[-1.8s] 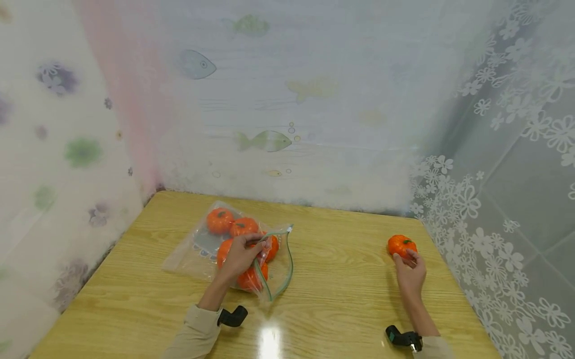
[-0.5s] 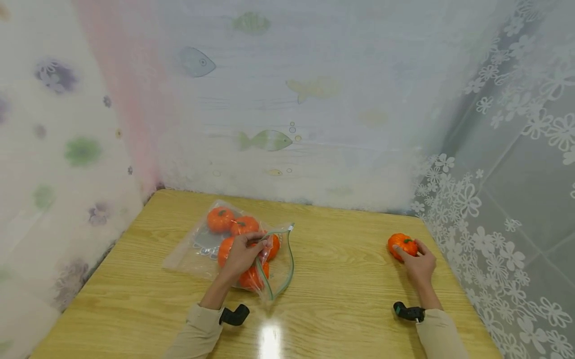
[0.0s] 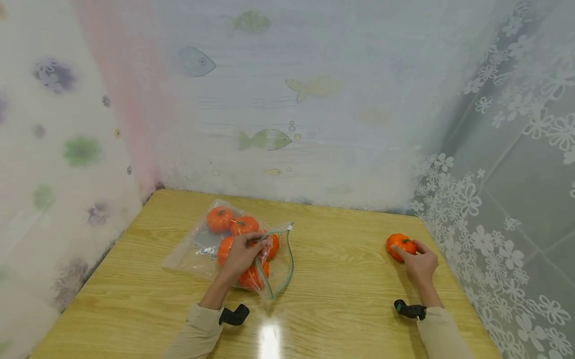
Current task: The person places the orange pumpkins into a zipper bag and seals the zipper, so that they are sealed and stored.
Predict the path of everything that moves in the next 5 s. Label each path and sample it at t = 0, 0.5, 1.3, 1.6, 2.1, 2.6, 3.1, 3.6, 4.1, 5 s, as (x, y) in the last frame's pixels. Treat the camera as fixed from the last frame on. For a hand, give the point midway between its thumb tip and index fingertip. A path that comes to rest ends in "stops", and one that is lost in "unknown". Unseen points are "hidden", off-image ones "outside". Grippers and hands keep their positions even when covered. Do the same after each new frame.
small orange pumpkin: (401, 247) (392, 246) (339, 262) (317, 274) (293, 277) (280, 276) (275, 270) (271, 275) (263, 274) (254, 271)
right hand: (402, 243) (392, 240) (340, 258) (318, 270) (295, 271) (278, 270) (273, 267) (272, 269) (265, 268) (259, 263)

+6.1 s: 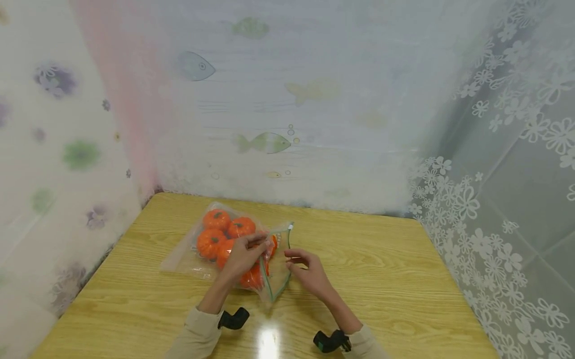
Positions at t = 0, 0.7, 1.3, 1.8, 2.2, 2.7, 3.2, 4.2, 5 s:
small orange pumpkin: (252, 274) (252, 274) (252, 274) (252, 270) (256, 271) (264, 271) (265, 267) (268, 259) (270, 262)
clear plastic zipper bag: (231, 251) (232, 251) (232, 251) (232, 250) (233, 252) (240, 254) (241, 250) (246, 242) (248, 245)
left hand: (267, 238) (265, 258) (273, 315) (270, 299) (279, 298) (283, 305) (288, 297) (290, 284) (292, 287)
right hand: (283, 257) (296, 246) (292, 235) (285, 225) (285, 227) (292, 219) (296, 219) (301, 214) (303, 217)

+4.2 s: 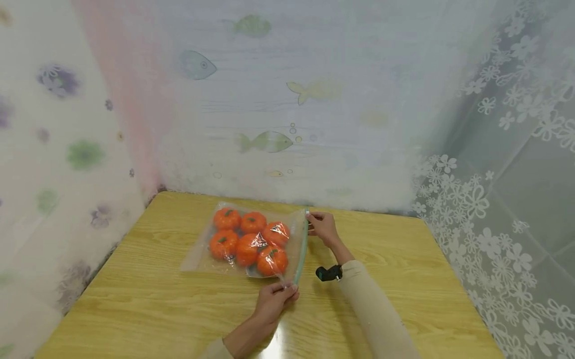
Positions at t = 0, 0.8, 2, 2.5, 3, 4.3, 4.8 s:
left hand: (294, 286) (297, 289) (293, 227) (291, 206) (297, 214) (289, 215) (286, 214)
right hand: (304, 214) (307, 218) (305, 218) (303, 216) (300, 219) (298, 246) (298, 260)

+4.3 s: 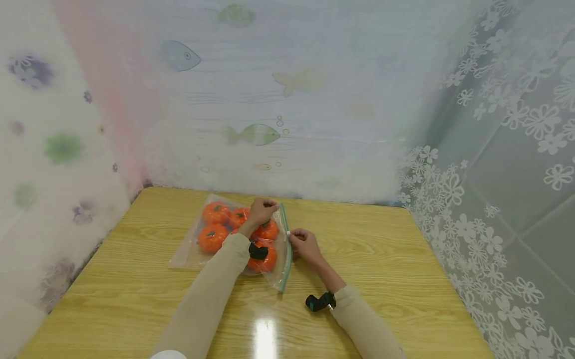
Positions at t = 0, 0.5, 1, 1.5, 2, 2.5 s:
left hand: (276, 206) (274, 205) (269, 203) (266, 201) stops
right hand: (286, 236) (284, 249) (281, 263) (280, 276) (283, 277) (285, 284)

